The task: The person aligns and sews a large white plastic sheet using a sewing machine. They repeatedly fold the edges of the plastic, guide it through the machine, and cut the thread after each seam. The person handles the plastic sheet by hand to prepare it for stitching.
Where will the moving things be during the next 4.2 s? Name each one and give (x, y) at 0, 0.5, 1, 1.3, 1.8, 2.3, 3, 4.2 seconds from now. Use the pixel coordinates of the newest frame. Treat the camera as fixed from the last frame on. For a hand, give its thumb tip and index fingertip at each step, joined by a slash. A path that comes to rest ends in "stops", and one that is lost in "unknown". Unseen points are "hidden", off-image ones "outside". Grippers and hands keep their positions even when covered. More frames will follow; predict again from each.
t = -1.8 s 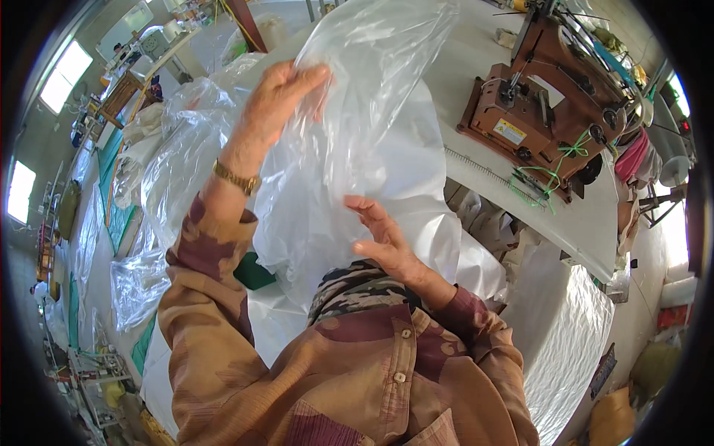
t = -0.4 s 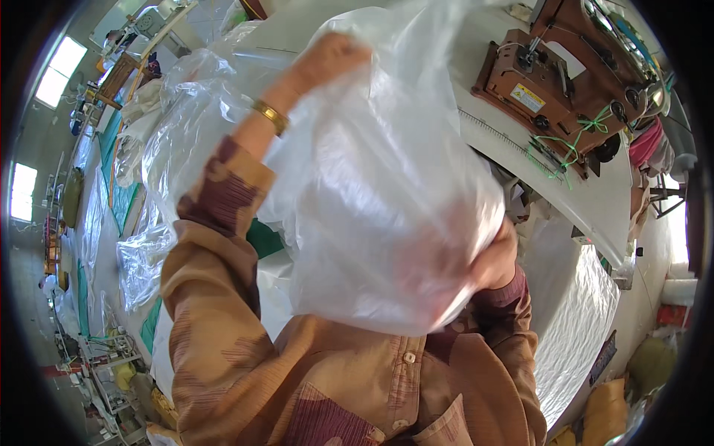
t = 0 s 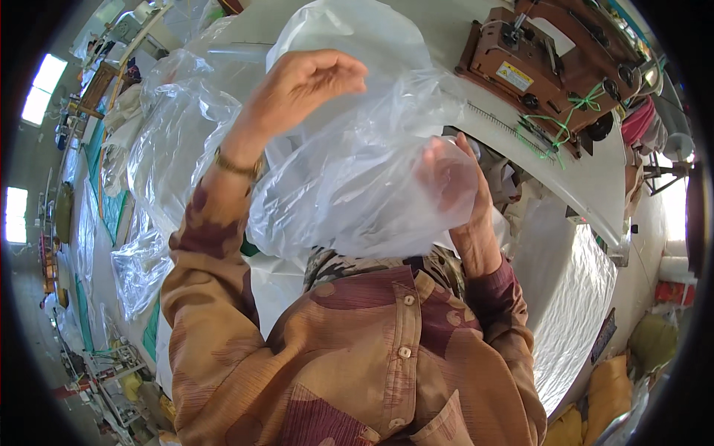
clear plastic sheet: (351, 184) (366, 168) (370, 161) (376, 147) (393, 152) (386, 155) (353, 154) (376, 132)
left hand: (358, 95)/(362, 78) (437, 259)/(431, 225) (434, 217)/(426, 219) (426, 185)/(423, 202) (388, 145)/(392, 163) (377, 95)/(379, 115) (247, 18)/(249, 11) (370, 18)/(364, 18)
right hand: (464, 139)/(442, 137) (471, 137)/(444, 133) (478, 139)/(449, 130) (493, 167)/(467, 156) (443, 212)/(448, 211) (429, 194)/(424, 177) (366, 144)/(381, 103) (415, 92)/(421, 81)

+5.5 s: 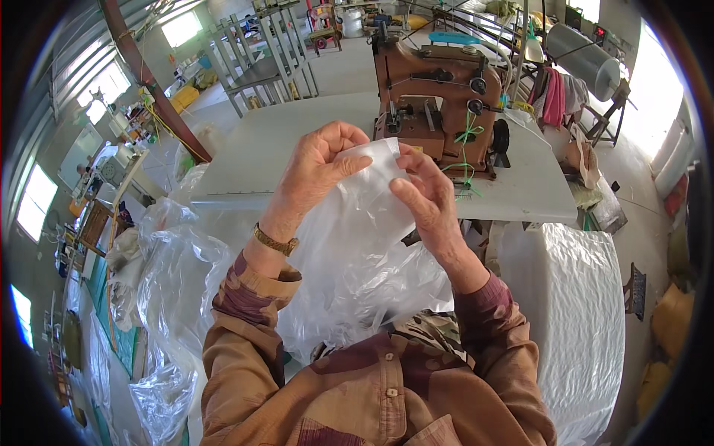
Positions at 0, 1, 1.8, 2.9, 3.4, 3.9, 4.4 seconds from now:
clear plastic sheet: (346, 262) (345, 267) (344, 275) (366, 234) (369, 227) (366, 229) (372, 225)
white woven plastic sheet: (368, 245) (366, 261) (362, 261) (385, 238) stops
left hand: (371, 159)/(366, 144) (382, 171)/(369, 188) (385, 164)/(386, 171) (396, 134)/(387, 137) (387, 132)/(385, 134) (378, 129)/(376, 129) (381, 126)/(379, 125)
right hand: (394, 182)/(395, 170) (396, 175)/(408, 170) (400, 202)/(392, 180) (407, 164)/(405, 152) (398, 158)/(394, 144) (395, 153)/(394, 139) (398, 151)/(391, 132)

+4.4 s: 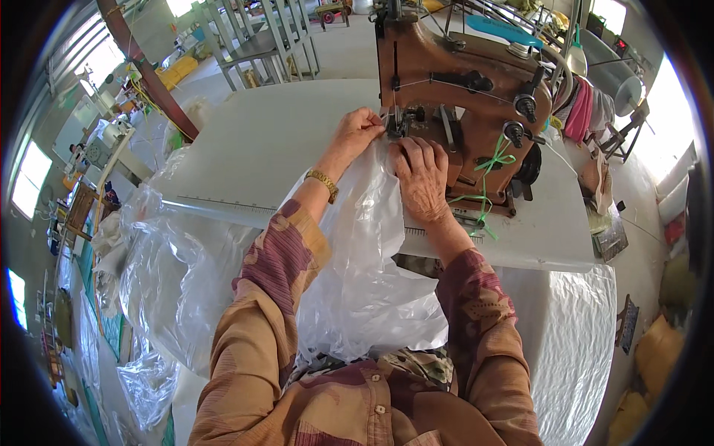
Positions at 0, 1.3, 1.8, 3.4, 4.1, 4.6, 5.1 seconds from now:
clear plastic sheet: (357, 256) (328, 268) (324, 275) (278, 302) (281, 282) (276, 283) (287, 283)
white woven plastic sheet: (374, 273) (346, 265) (347, 277) (310, 273) (310, 273) (345, 264) (327, 290)
left hand: (381, 128)/(378, 126) (294, 356)/(292, 333) (283, 343)/(284, 339) (129, 353)/(131, 343) (307, 317)/(307, 308) (289, 322)/(300, 327) (341, 342)/(339, 342)
right hand: (399, 167)/(392, 143) (404, 173)/(402, 150) (403, 283)/(402, 274) (327, 321)/(327, 322) (385, 300)/(383, 287) (358, 303)/(365, 291) (349, 366)/(360, 362)

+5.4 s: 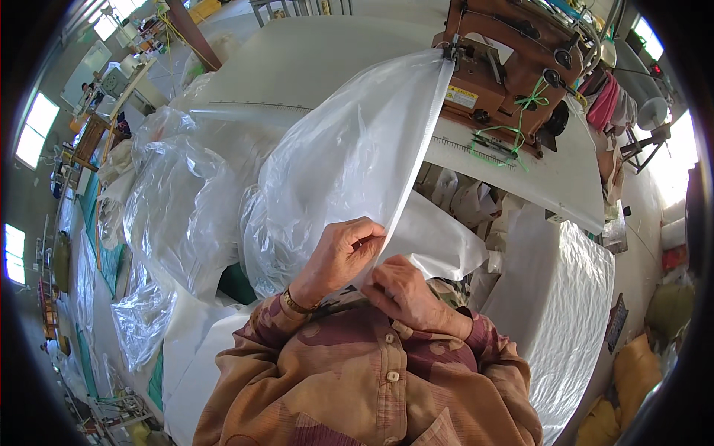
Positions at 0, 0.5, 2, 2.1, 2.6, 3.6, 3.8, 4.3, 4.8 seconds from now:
clear plastic sheet: (329, 178) (338, 174) (373, 114) (373, 104) (350, 119) (347, 155) stops
white woven plastic sheet: (368, 184) (370, 191) (396, 139) (399, 134) (397, 153) (406, 180) stops
left hand: (379, 241)/(381, 236) (365, 236)/(365, 228) (414, 161)/(424, 155) (419, 135)/(425, 130) (438, 113)/(431, 82) (345, 244)/(342, 243) (359, 257)/(359, 242) (319, 233)/(317, 241) (307, 233)/(306, 244)
right hand: (366, 290)/(376, 288) (344, 301)/(347, 294) (435, 101)/(435, 118) (435, 99)/(430, 111) (447, 100)/(435, 103) (449, 241)/(453, 236) (416, 234)/(412, 231) (373, 246)/(372, 263) (372, 232)/(363, 238)

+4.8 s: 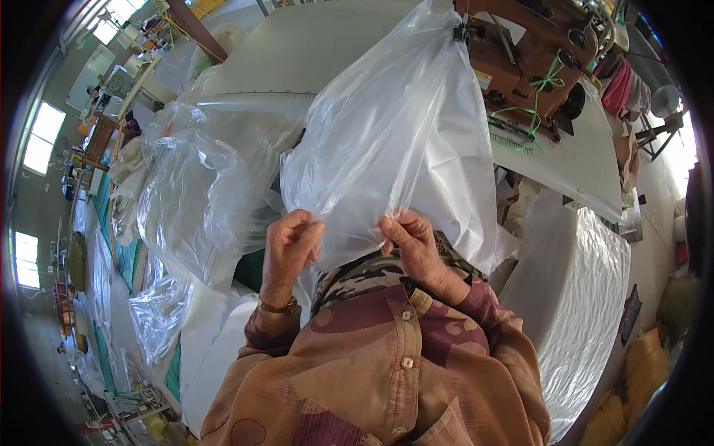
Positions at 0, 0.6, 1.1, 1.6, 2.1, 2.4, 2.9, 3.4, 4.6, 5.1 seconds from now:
clear plastic sheet: (363, 139) (350, 148) (332, 149) (350, 165) (351, 173) (357, 160) (323, 108) (338, 140) (399, 97) (415, 69)
white woven plastic sheet: (418, 162) (418, 162) (416, 165) (398, 185) (389, 188) (382, 182) (321, 143) (351, 176) (396, 137) (410, 114)
left hand: (319, 223)/(319, 233) (317, 237)/(322, 241) (358, 274)/(369, 275) (380, 282)/(384, 278) (371, 280)/(371, 273) (340, 259)/(333, 259) (317, 258)/(323, 251) (362, 259)/(368, 248) (397, 234)/(407, 227) (429, 147)/(436, 143)
right hand: (387, 220)/(377, 225) (453, 200)/(458, 185) (445, 254)/(444, 246) (393, 303)/(399, 297) (382, 316)/(380, 306) (398, 274)/(392, 255) (304, 200)/(305, 184) (449, 94)/(442, 106) (444, 71)/(438, 87) (445, 75)/(440, 94)

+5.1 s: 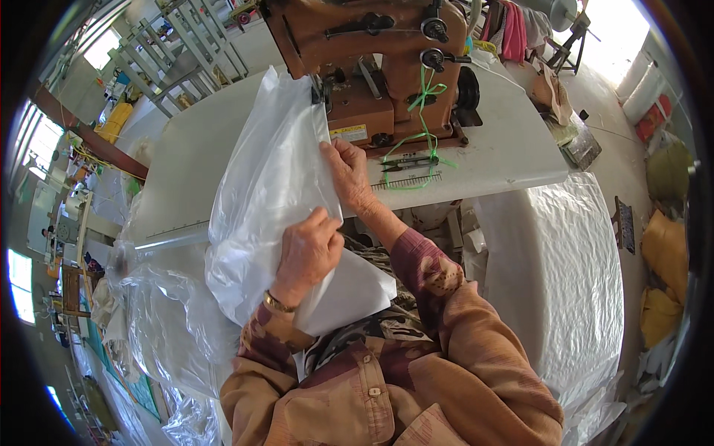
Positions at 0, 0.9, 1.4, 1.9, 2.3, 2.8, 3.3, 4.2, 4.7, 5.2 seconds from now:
clear plastic sheet: (268, 190) (257, 243) (221, 250) (167, 204) (183, 226) (170, 237) (206, 272) (225, 274) (227, 267) (237, 274)
white woven plastic sheet: (296, 217) (302, 247) (312, 231) (263, 236) (287, 244) (272, 263) (272, 263) (272, 263) (282, 269) (285, 269)
left hand: (332, 232)/(338, 224) (360, 340)/(365, 322) (271, 276)/(268, 263) (201, 288)/(199, 281) (256, 301)/(248, 286) (208, 255)/(200, 250) (284, 320)/(282, 315) (270, 320)/(266, 311) (313, 324)/(301, 308) (323, 312)/(319, 307)
right hand: (322, 144)/(326, 164) (340, 177)/(313, 177) (344, 264)/(325, 239) (322, 279)/(315, 276) (355, 282)/(359, 277) (353, 270)/(351, 253) (298, 321)/(292, 295) (289, 315)/(279, 306) (299, 347)/(296, 344) (324, 355)/(313, 348)

